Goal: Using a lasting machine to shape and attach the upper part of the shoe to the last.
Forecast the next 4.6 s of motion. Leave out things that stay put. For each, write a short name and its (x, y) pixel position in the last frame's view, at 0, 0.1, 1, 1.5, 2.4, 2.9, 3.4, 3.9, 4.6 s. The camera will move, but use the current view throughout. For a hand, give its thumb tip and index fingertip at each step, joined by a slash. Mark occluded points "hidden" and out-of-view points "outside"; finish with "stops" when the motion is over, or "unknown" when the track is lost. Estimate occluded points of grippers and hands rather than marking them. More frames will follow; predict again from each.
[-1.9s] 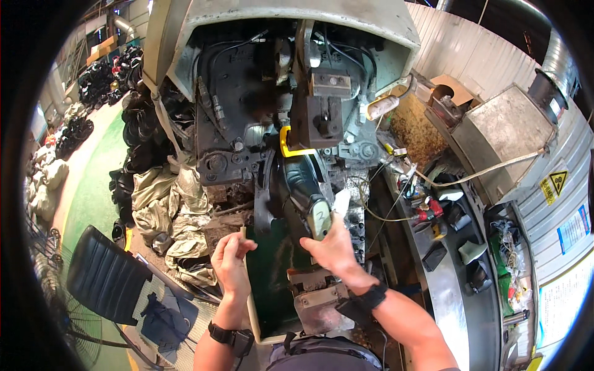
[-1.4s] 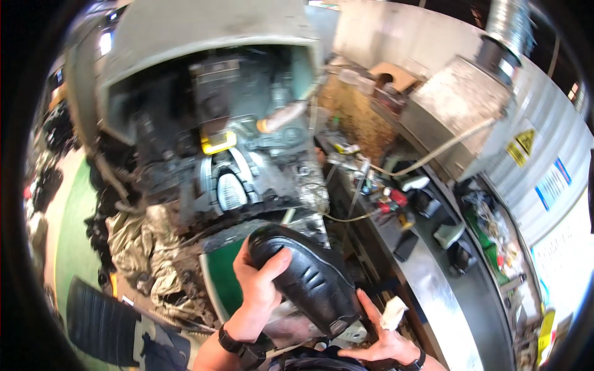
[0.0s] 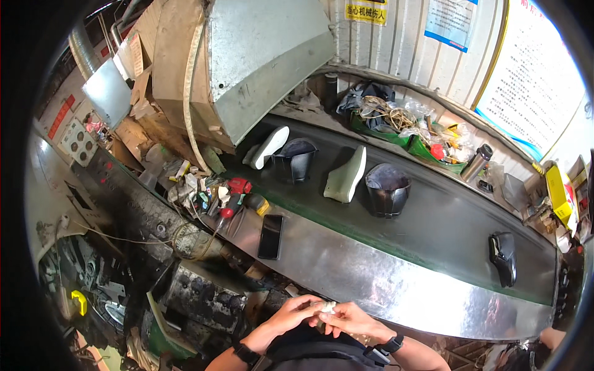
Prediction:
black leather shoe upper: (387, 190) (387, 190) (387, 190) (404, 263) (411, 286) (366, 291) (355, 289) (348, 290) (257, 312)
pale green shoe last: (346, 178) (346, 178) (346, 178) (346, 178) (370, 263) (371, 246) (365, 318) (359, 322) (274, 370)
left hand: (320, 306)/(325, 304) (330, 302)/(334, 301) (250, 230)/(247, 211) (344, 216)/(350, 210) (356, 307)/(368, 309) (370, 245)/(369, 254) (352, 242)/(347, 249) (355, 255)/(342, 250) (186, 290)/(188, 288)
right hand: (322, 315)/(319, 324) (325, 316)/(320, 314) (399, 223)/(413, 231) (434, 283)/(434, 278) (431, 321)/(421, 314) (360, 340)/(374, 327) (353, 329)/(389, 308) (350, 330)/(374, 308) (242, 321)/(242, 311)

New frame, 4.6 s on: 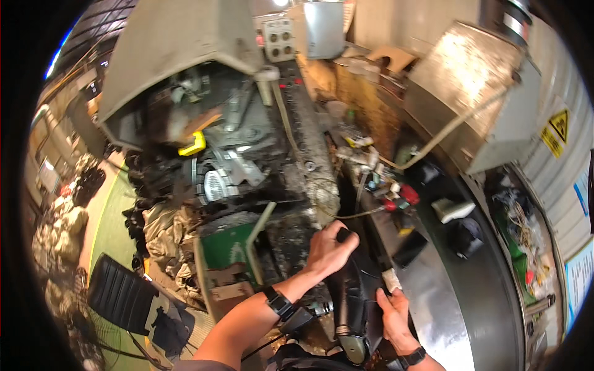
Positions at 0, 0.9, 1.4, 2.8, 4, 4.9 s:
black leather shoe upper: (355, 292) (240, 215) (248, 224) (258, 222) (229, 208) hidden
pale green shoe last: (353, 347) (238, 254) (245, 260) (280, 271) (228, 230) hidden
left hand: (356, 235)/(348, 234) (199, 217)/(213, 217) (209, 219)/(219, 217) (219, 312)/(219, 309) (234, 235)/(201, 211) unknown
right hand: (378, 291)/(379, 283) (236, 211)/(235, 211) (242, 213)/(242, 210) (331, 279)/(332, 279) (270, 240)/(281, 243) (270, 239)/(279, 243)

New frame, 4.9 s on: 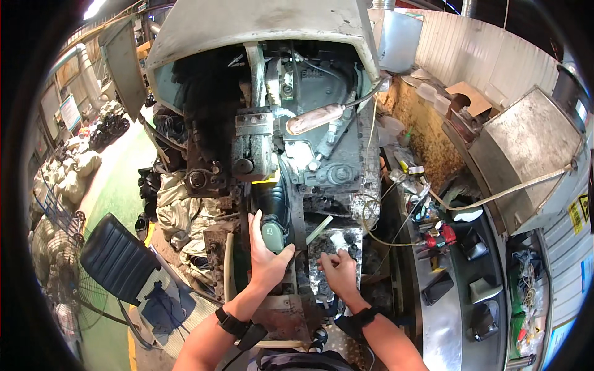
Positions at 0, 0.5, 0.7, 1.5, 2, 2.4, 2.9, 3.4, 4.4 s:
black leather shoe upper: hidden hidden hidden (275, 207) (276, 204) (318, 218) (444, 278) (461, 362) hidden
pale green shoe last: hidden hidden hidden (281, 245) (286, 239) (305, 287) (414, 332) outside hidden
black leather shoe upper: (484, 322) (484, 322) (484, 322) (484, 322) (484, 322) (484, 322) (484, 322) (484, 322) (523, 350)
right hand: (323, 255)/(331, 261) (323, 255)/(330, 260) (324, 254)/(330, 260) (287, 247)/(308, 230) (267, 257)/(295, 229) (349, 261)/(347, 254) (457, 310)/(437, 296) outside outside

